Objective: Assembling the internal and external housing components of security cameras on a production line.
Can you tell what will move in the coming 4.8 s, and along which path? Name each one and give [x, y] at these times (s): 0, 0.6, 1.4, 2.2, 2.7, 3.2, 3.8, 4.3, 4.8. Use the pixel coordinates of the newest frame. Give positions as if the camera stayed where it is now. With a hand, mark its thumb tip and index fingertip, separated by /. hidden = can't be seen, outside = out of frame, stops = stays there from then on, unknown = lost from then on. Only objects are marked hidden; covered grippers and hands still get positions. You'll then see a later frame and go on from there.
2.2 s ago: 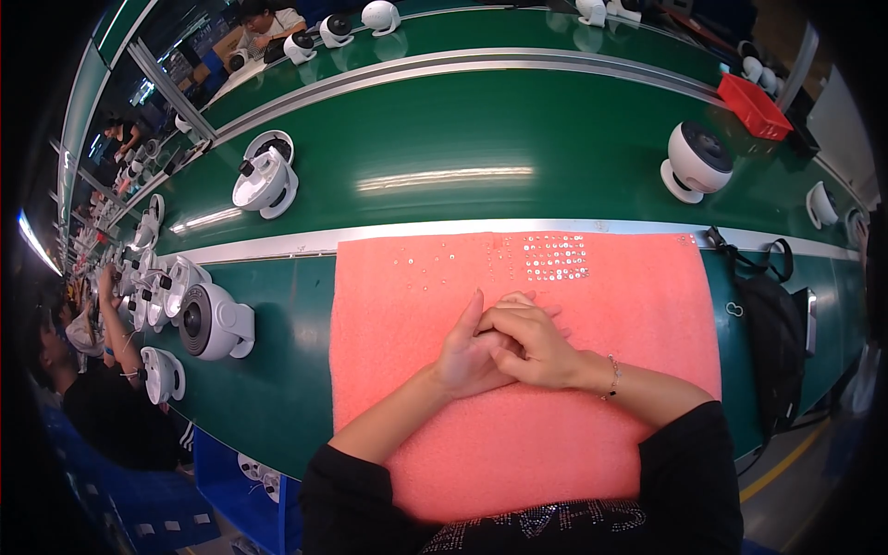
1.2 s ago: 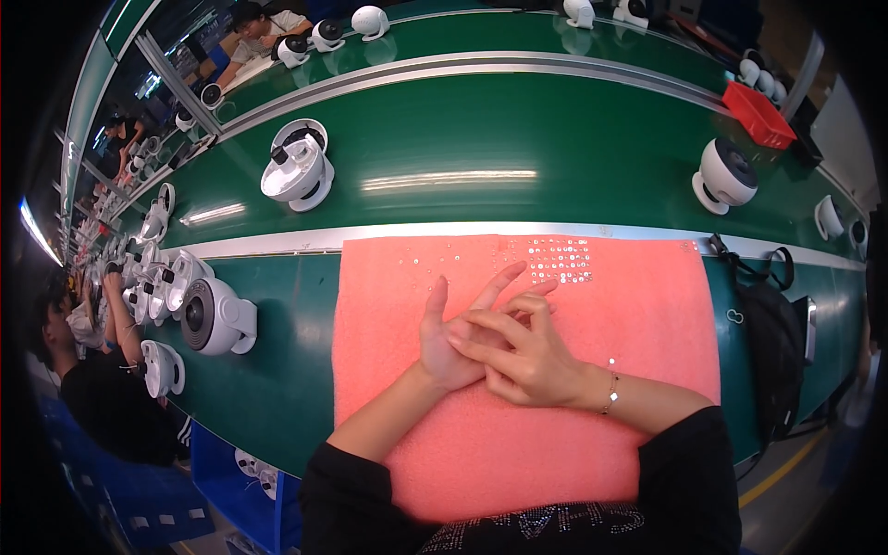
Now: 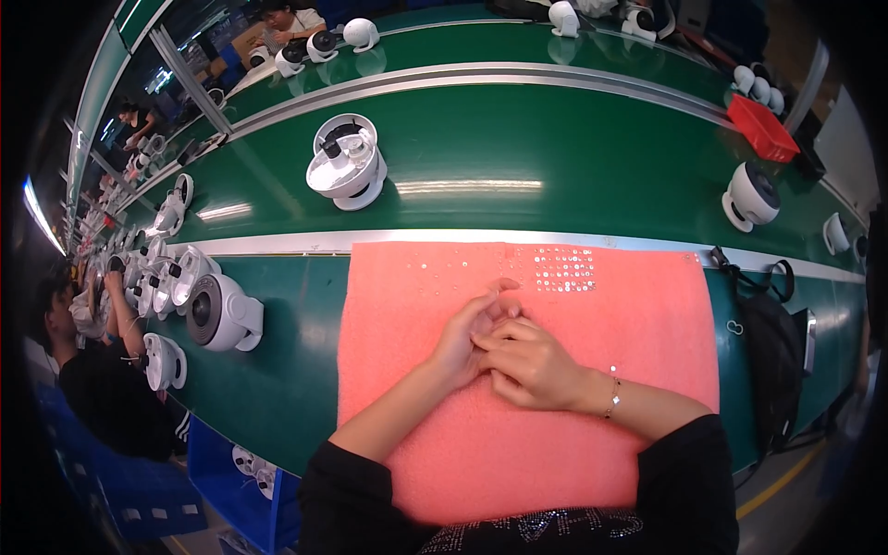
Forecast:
white dome security camera with black face: [347, 162] [367, 154] [558, 278] [622, 421] [625, 426] [621, 427] [597, 415] [650, 437] [758, 398]
left hand: [491, 287]/[508, 280] [355, 176]/[342, 177] [427, 202]/[451, 203] [503, 447]/[467, 426] [504, 418]/[448, 415] [501, 415]/[442, 416] [503, 419]/[444, 414] [522, 434]/[495, 357] [542, 411]/[503, 300]
right hand: [496, 372]/[489, 364] [489, 370]/[479, 355] [622, 334]/[633, 299] [570, 381]/[573, 354] [556, 326]/[583, 336] [553, 375]/[568, 339] [565, 424]/[534, 396] [553, 397]/[542, 328] [567, 407]/[580, 245]

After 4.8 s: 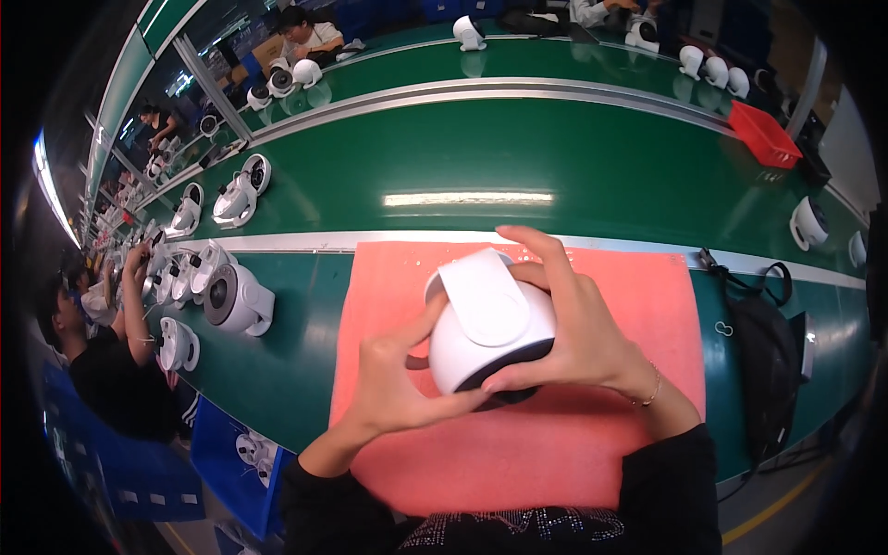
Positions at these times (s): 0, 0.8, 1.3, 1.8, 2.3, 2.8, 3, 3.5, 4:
white dome security camera with black face: [490, 329] [547, 208] [615, 175] [603, 175] stops
left hand: [477, 392]/[449, 289] [403, 234]/[442, 208] [492, 259]/[513, 263] [478, 257]/[506, 286] [433, 236]/[505, 231] [453, 243]/[518, 246] [475, 249]/[521, 250] [512, 291]/[541, 288] [524, 318]/[543, 312]
right hand: [490, 385]/[507, 236] [500, 297]/[544, 188] [613, 188]/[617, 202] [519, 300]/[512, 280] [525, 298]/[519, 284] [490, 341]/[455, 309] [492, 338]/[458, 305] [494, 351]/[485, 333] [497, 358]/[494, 344]

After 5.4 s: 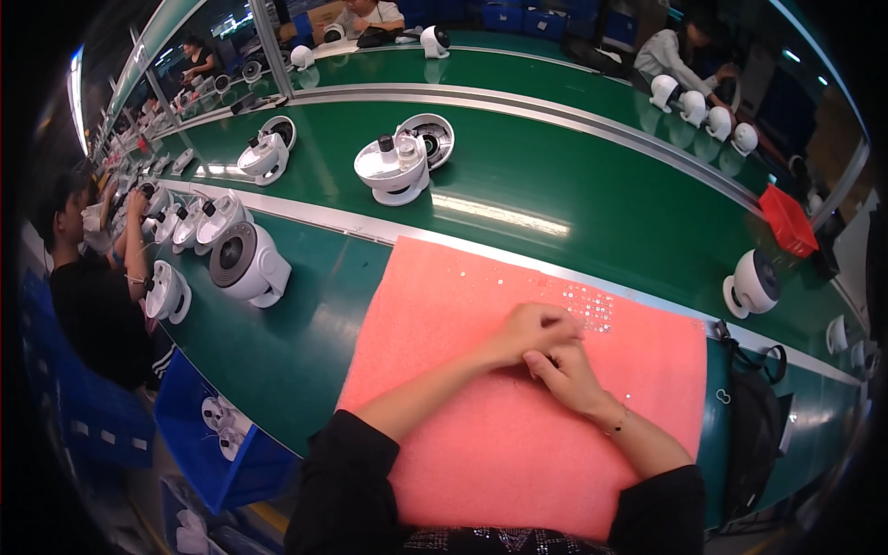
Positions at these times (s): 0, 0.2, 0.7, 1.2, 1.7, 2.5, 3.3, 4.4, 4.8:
white dome security camera with black face: [400, 161] [400, 161] [431, 161] [528, 212] [537, 390] [547, 430] [547, 438] [556, 379] [562, 424]
left hand: [563, 308]/[568, 324] [446, 196]/[426, 200] [399, 165]/[396, 165] [444, 158]/[465, 182] [552, 335]/[546, 348] [516, 505]/[500, 455] [509, 490]/[488, 434] [458, 374]/[438, 334] [491, 419]/[477, 353]
right hand: [523, 358]/[534, 368] [515, 360]/[535, 374] [521, 359]/[526, 359] [604, 326]/[592, 300] [601, 423]/[608, 372] [603, 463]/[608, 431] [600, 472]/[606, 425] [591, 366]/[566, 317] [603, 451]/[603, 391]

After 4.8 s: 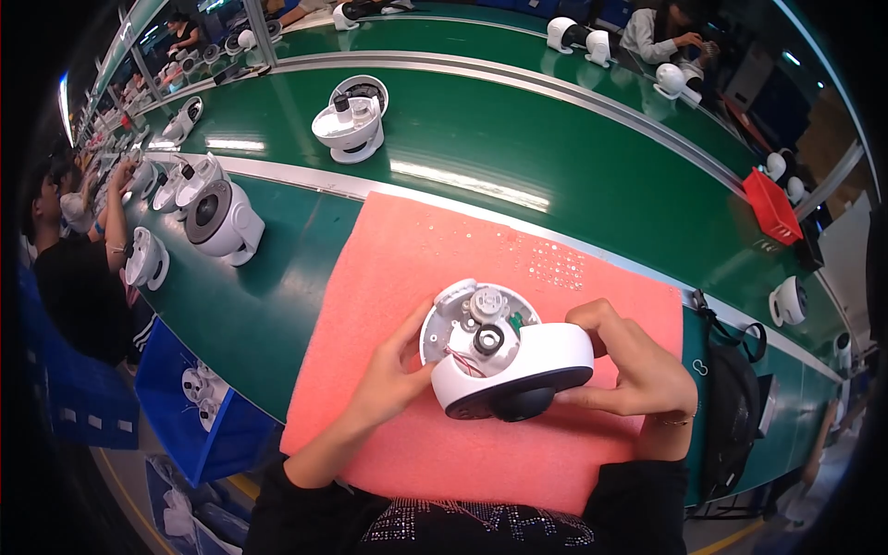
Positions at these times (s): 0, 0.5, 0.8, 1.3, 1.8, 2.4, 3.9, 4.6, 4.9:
white dome security camera with black face: [499, 354] [487, 387] [484, 388] [469, 379] [470, 374] [471, 370] [540, 319] [625, 221] [666, 203]
white dome security camera with black face: [351, 121] [351, 121] [351, 121] [351, 121] [351, 121] [351, 121] [351, 121] [351, 121] [449, 133]
left hand: [448, 368]/[436, 300] [413, 407]/[428, 371] [419, 442]/[443, 395] [430, 417]/[422, 371] [442, 393]/[395, 374] [440, 383]/[386, 372] [487, 376]/[473, 260] [458, 225]/[489, 187] [476, 186]/[525, 152]
right hand: [560, 402]/[557, 334] [541, 449]/[551, 392] [561, 457]/[551, 406] [514, 386]/[510, 358] [513, 335]/[538, 358] [502, 348]/[530, 345] [501, 353]/[547, 256] [533, 295]/[600, 187] [543, 271]/[646, 190]

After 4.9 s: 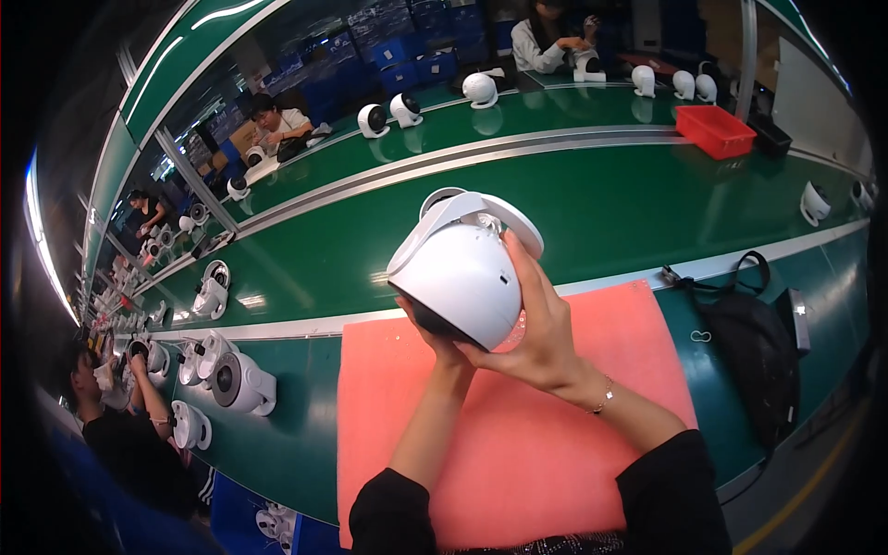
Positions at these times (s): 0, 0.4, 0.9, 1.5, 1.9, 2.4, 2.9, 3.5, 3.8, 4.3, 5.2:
white dome security camera with black face: [461, 271] [495, 236] [598, 215] [608, 227] stops
white dome security camera with black face: [449, 229] [473, 227] [498, 225] [432, 287] [414, 335] [447, 450] [430, 442] [425, 440] [428, 437] [422, 439] [421, 443]
left hand: [390, 299]/[429, 244] [435, 257]/[470, 240] [499, 242]/[488, 248] [361, 281]/[393, 273] [345, 310]/[372, 313] [480, 394]/[499, 380] [427, 480]/[384, 422] [432, 476]/[417, 454] [431, 469]/[400, 466] [429, 467]/[402, 473] [423, 471]/[392, 471]
right hand: [464, 343]/[510, 234] [513, 272]/[538, 209] [607, 212]/[612, 219] [538, 276]/[508, 262] [522, 312]/[516, 305] [483, 436]/[450, 395] [458, 434]/[441, 395] [469, 446]/[494, 411] [454, 399]/[504, 405] [449, 438]/[455, 402] [434, 430]/[435, 387]

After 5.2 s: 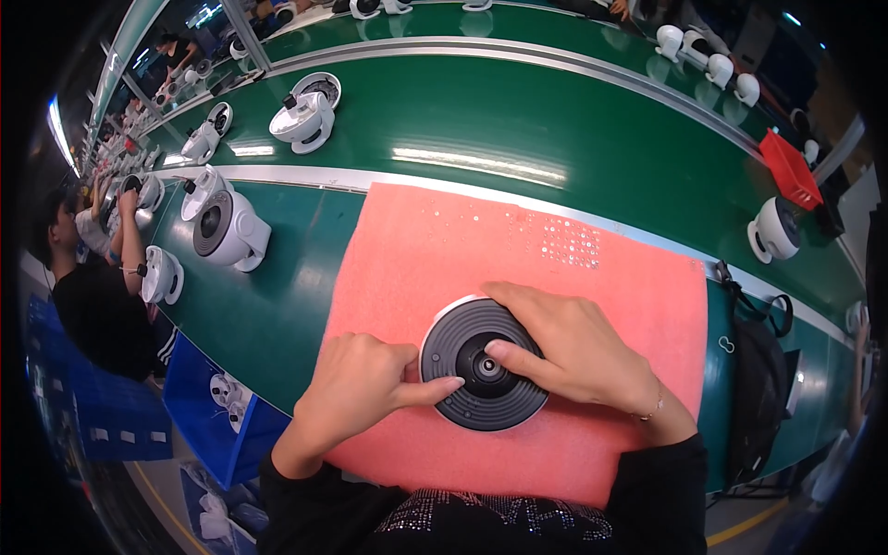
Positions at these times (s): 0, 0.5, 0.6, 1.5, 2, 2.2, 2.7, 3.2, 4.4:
white dome security camera with black face: [484, 364] [486, 330] [496, 330] [519, 188] [605, 163] [631, 156] [642, 152] stops
white dome security camera with black face: [305, 114] [305, 114] [305, 114] [305, 114] [305, 114] [305, 114] [305, 114] [341, 93] [321, 390]
left hand: [445, 388]/[404, 378] [466, 388]/[438, 290] [477, 391]/[444, 279] [391, 202]/[441, 162] [496, 226]/[503, 203] [491, 269]/[496, 243] [400, 148]/[377, 151] [341, 129]/[341, 132] [454, 324]/[464, 332]
right hand: [491, 347]/[495, 291] [493, 369]/[493, 261] [489, 379]/[496, 255] [494, 275]/[563, 157] [625, 165]/[590, 163] [653, 165]/[626, 167] [496, 249]/[505, 224] [476, 269]/[468, 243] [416, 353]/[426, 306]

